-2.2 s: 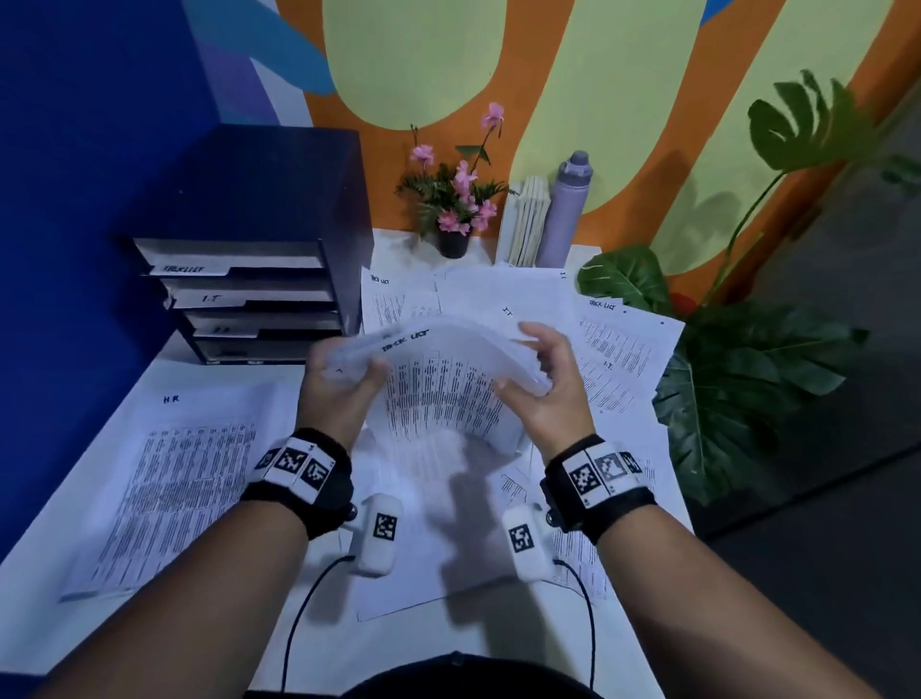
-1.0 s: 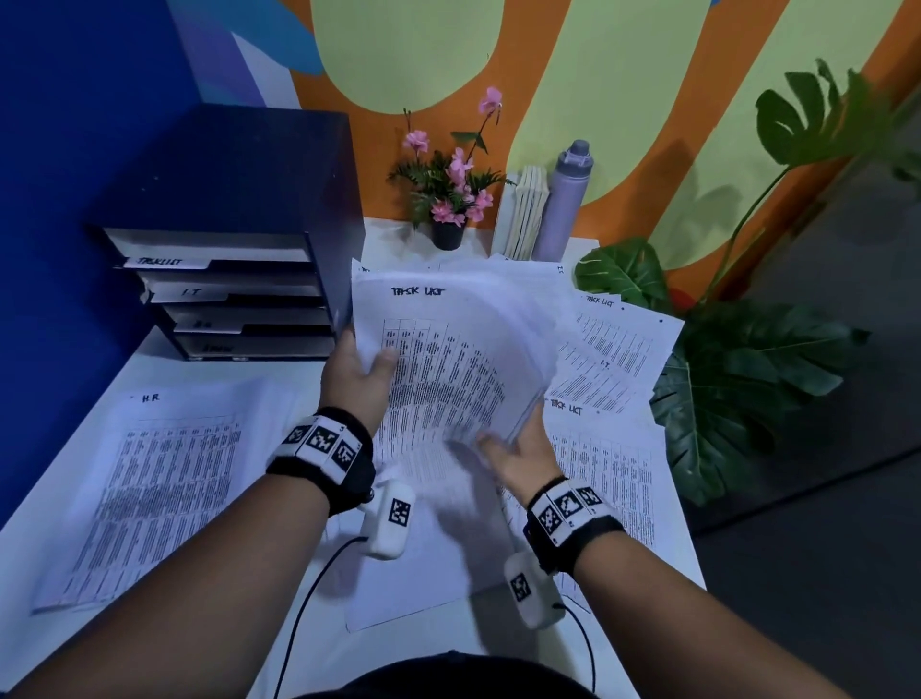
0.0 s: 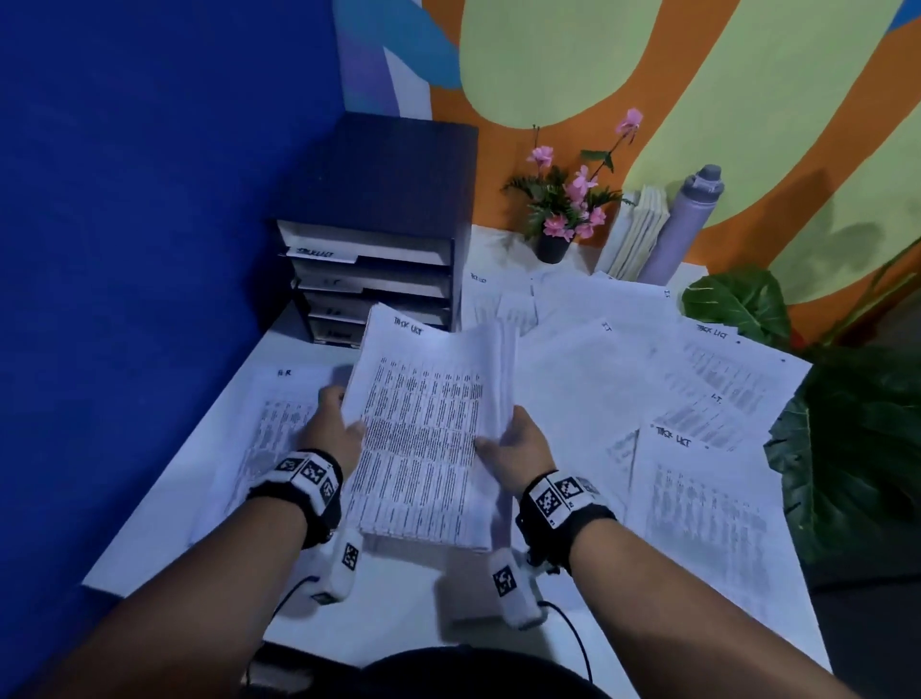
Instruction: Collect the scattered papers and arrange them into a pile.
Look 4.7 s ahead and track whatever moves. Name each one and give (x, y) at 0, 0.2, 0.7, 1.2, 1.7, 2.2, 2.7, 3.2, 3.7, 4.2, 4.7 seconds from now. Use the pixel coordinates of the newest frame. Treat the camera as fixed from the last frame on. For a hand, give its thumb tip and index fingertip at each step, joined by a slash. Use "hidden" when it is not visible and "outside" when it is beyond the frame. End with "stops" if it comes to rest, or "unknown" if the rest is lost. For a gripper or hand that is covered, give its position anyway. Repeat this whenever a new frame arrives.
stack of printed papers headed Task List: (427, 429) (342, 446) (293, 449) (314, 449) stops
bunch of Task List and I.T. sheets: (612, 440) (612, 440) (612, 440) (589, 476) (614, 479) (602, 486) (606, 538) (641, 432) (614, 477) (629, 507) (578, 469)
left hand: (357, 420)/(346, 393) (283, 443)/(272, 416) (348, 413)/(322, 370) (463, 433)/(420, 405) (475, 448)/(459, 426) (488, 442)/(477, 431) (469, 500)/(462, 500) (418, 374)/(416, 374) (496, 399)/(491, 389) (505, 490)/(485, 471) (476, 477)/(470, 444)
right hand: (476, 435)/(493, 419) (412, 451)/(421, 448) (458, 438)/(472, 418) (715, 500)/(752, 478) (694, 511)/(721, 483) (665, 503)/(655, 478) (677, 526)/(675, 529) (740, 392)/(738, 401) (648, 456)/(649, 446) (702, 512)/(701, 513) (627, 472)/(625, 472)

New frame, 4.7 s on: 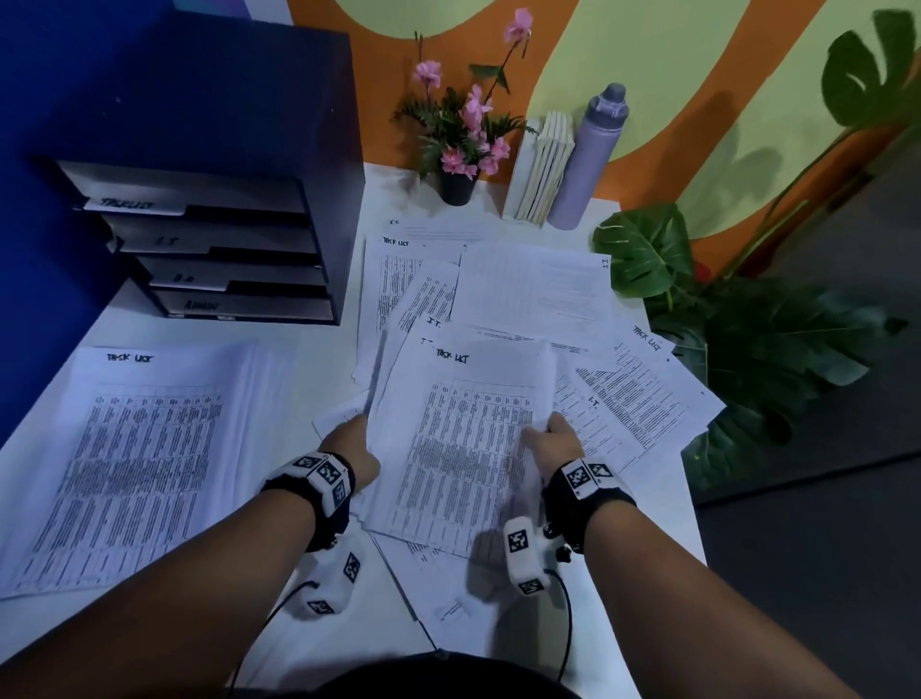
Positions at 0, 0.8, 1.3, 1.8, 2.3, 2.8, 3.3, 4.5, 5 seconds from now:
bunch of Task List and I.T. sheets: (458, 444) (419, 473) (475, 438) (461, 444) (462, 384) (354, 389) (368, 469) (385, 377) (397, 441)
left hand: (370, 453)/(364, 417) (344, 429)/(351, 408) (379, 414)/(393, 381) (392, 408)/(387, 396) (361, 334)/(354, 317) (271, 360)/(271, 360) (295, 438)/(282, 422) (297, 351)/(298, 353) (335, 452)/(318, 446)
right hand: (528, 430)/(528, 430) (574, 461)/(583, 437) (608, 405)/(593, 390) (610, 346)/(597, 341) (642, 278)/(627, 264) (525, 362)/(517, 350) (518, 413)/(520, 394) (555, 315)/(543, 305) (468, 399)/(493, 378)

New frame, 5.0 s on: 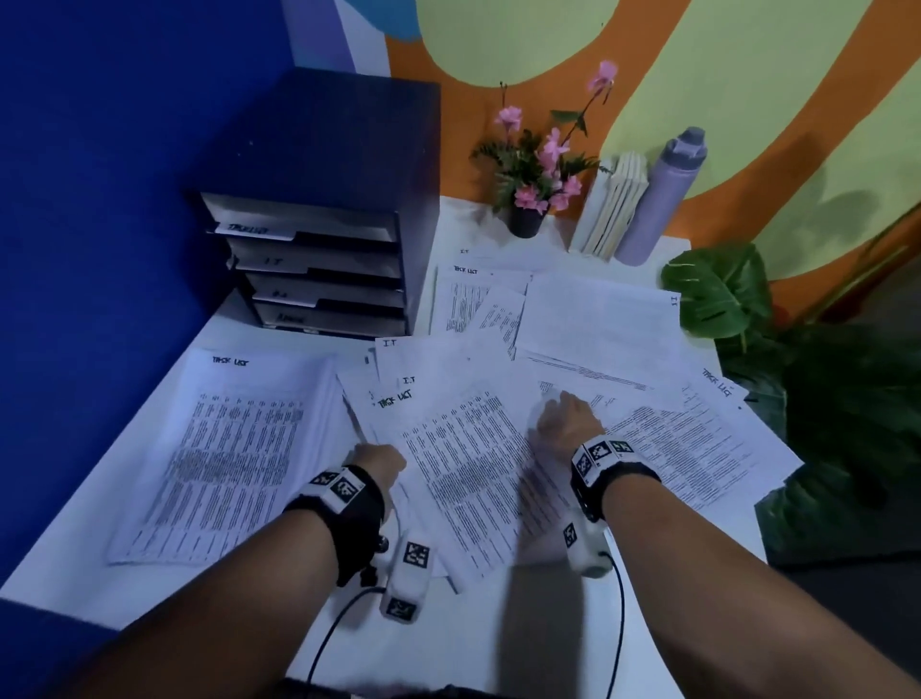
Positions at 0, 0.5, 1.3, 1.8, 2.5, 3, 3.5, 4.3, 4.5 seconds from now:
bunch of Task List and I.T. sheets: (460, 461) (471, 469) (535, 386) (536, 387) (532, 394) (505, 392) (331, 441) (232, 435) (232, 435)
left hand: (401, 465)/(384, 458) (417, 454)/(399, 455) (484, 360)/(459, 333) (480, 335)/(459, 291) (487, 379)/(465, 363) (431, 388)/(435, 369) (225, 447)/(239, 398) (358, 386)/(349, 355) (418, 388)/(401, 363)
right hand: (530, 427)/(555, 408) (540, 445)/(539, 435) (610, 387)/(674, 326) (635, 398)/(661, 337) (600, 438)/(617, 389) (552, 431)/(558, 426) (375, 453)/(392, 464) (536, 445)/(554, 431) (644, 466)/(670, 450)

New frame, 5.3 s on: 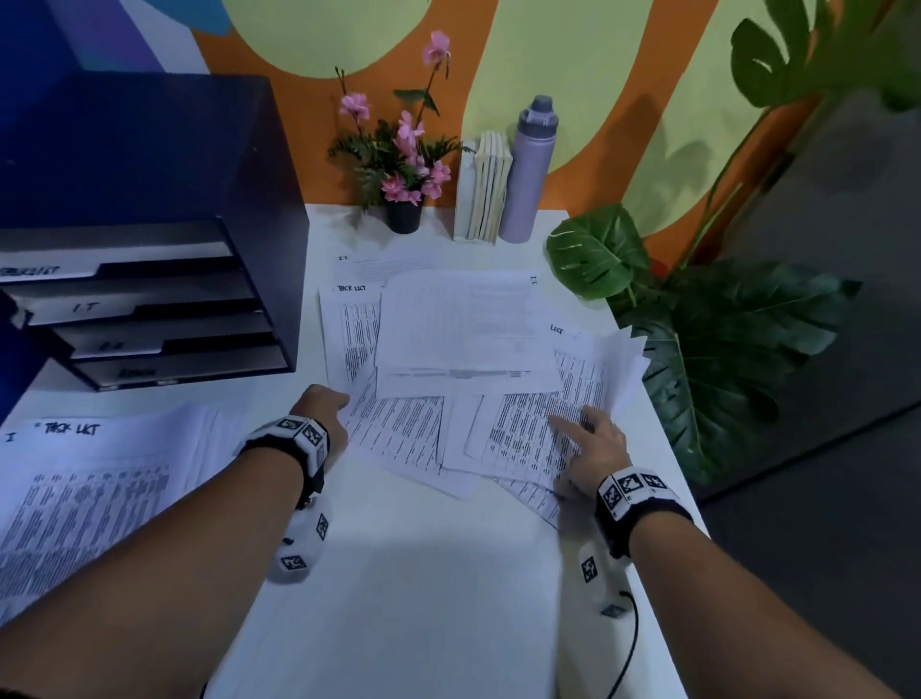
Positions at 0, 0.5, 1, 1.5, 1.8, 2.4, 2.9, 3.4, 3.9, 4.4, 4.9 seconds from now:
bunch of printed I.T. sheets: (475, 378) (370, 551) (380, 668) (395, 697) outside outside (295, 693) (342, 657) (359, 624) (354, 581) (300, 648)
left hand: (334, 429)/(342, 404) (314, 554)/(319, 525) (364, 539)/(354, 486) (331, 510)/(297, 439) (323, 526)/(286, 484) (310, 520)/(300, 530) (324, 554)/(270, 501) (295, 518)/(277, 495) (340, 486)/(301, 441) (291, 483)/(276, 504) (291, 551)/(279, 570)
right hand: (580, 473)/(548, 422) (574, 546)/(525, 525) (579, 487)/(596, 447) (591, 456)/(587, 465) (609, 386)/(604, 392) (532, 462)/(531, 476) (544, 475)/(536, 463) (560, 475)/(565, 462) (539, 500)/(554, 484) (572, 454)/(591, 450) (549, 478)/(556, 484)

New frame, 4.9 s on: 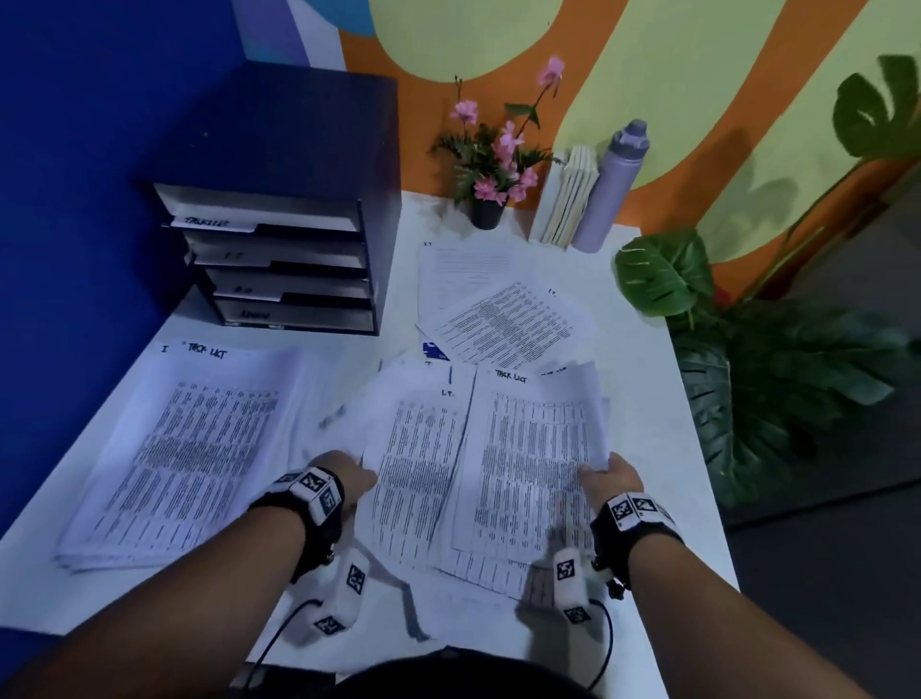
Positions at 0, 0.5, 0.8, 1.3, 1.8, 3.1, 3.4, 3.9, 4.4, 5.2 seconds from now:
bunch of printed I.T. sheets: (482, 476) (474, 447) (482, 382) (446, 440) (440, 442) (330, 368) (409, 359) (478, 438) (441, 453) (413, 464)
left hand: (366, 479)/(357, 490) (336, 384)/(328, 330) (318, 278)/(324, 272) (354, 418)/(344, 402) (384, 442)/(379, 424) (280, 367)/(293, 340) (358, 361)/(369, 342) (413, 407)/(435, 381) (385, 438)/(377, 410) (334, 466)/(338, 430)
right hand: (588, 465)/(592, 472) (601, 472)/(603, 478) (625, 412)/(627, 419) (532, 452)/(547, 451) (510, 409)/(511, 416) (530, 437)/(527, 419) (531, 493)/(531, 450) (525, 378)/(525, 371) (563, 399)/(589, 361) (586, 467)/(638, 432)

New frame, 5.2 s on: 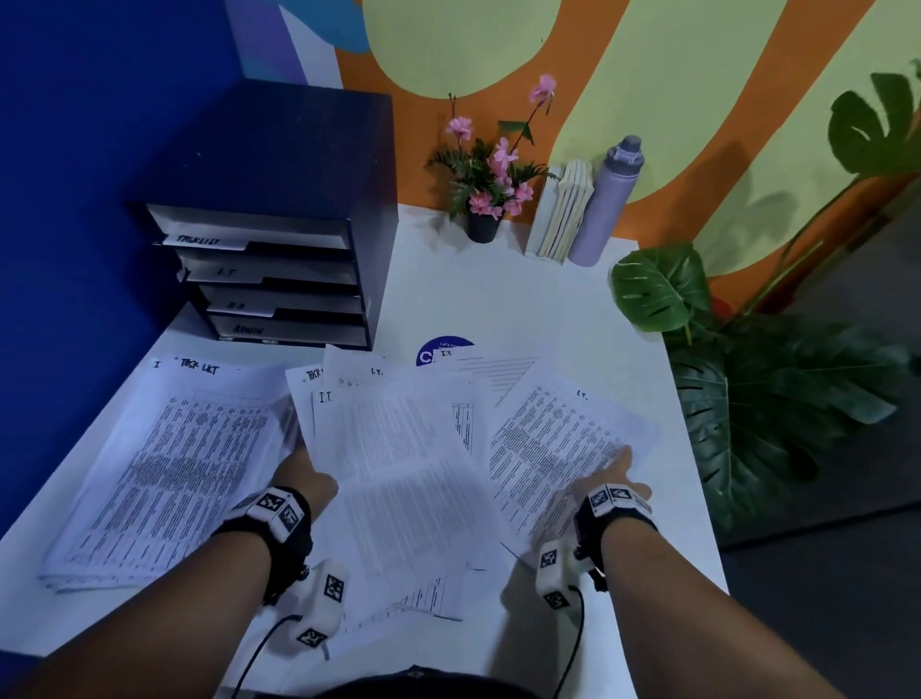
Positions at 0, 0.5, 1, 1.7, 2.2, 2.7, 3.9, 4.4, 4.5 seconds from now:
bunch of printed I.T. sheets: (403, 483) (415, 480) (403, 481) (425, 432) (422, 414) (412, 401) (409, 382) (338, 384) (295, 420)
left hand: (322, 486)/(328, 448) (312, 479)/(309, 446) (309, 488)/(307, 485) (319, 407)/(316, 427) (342, 412)/(335, 363) (354, 394)/(326, 351) (352, 417)/(335, 362) (257, 384)/(254, 364) (221, 405)/(213, 381)
right hand: (579, 487)/(632, 452) (600, 397)/(597, 394) (532, 428)/(535, 419) (489, 401)/(512, 388) (493, 427)/(529, 387) (491, 384)/(536, 314) (462, 425)/(478, 370) (397, 414)/(410, 374) (351, 426)/(369, 386)

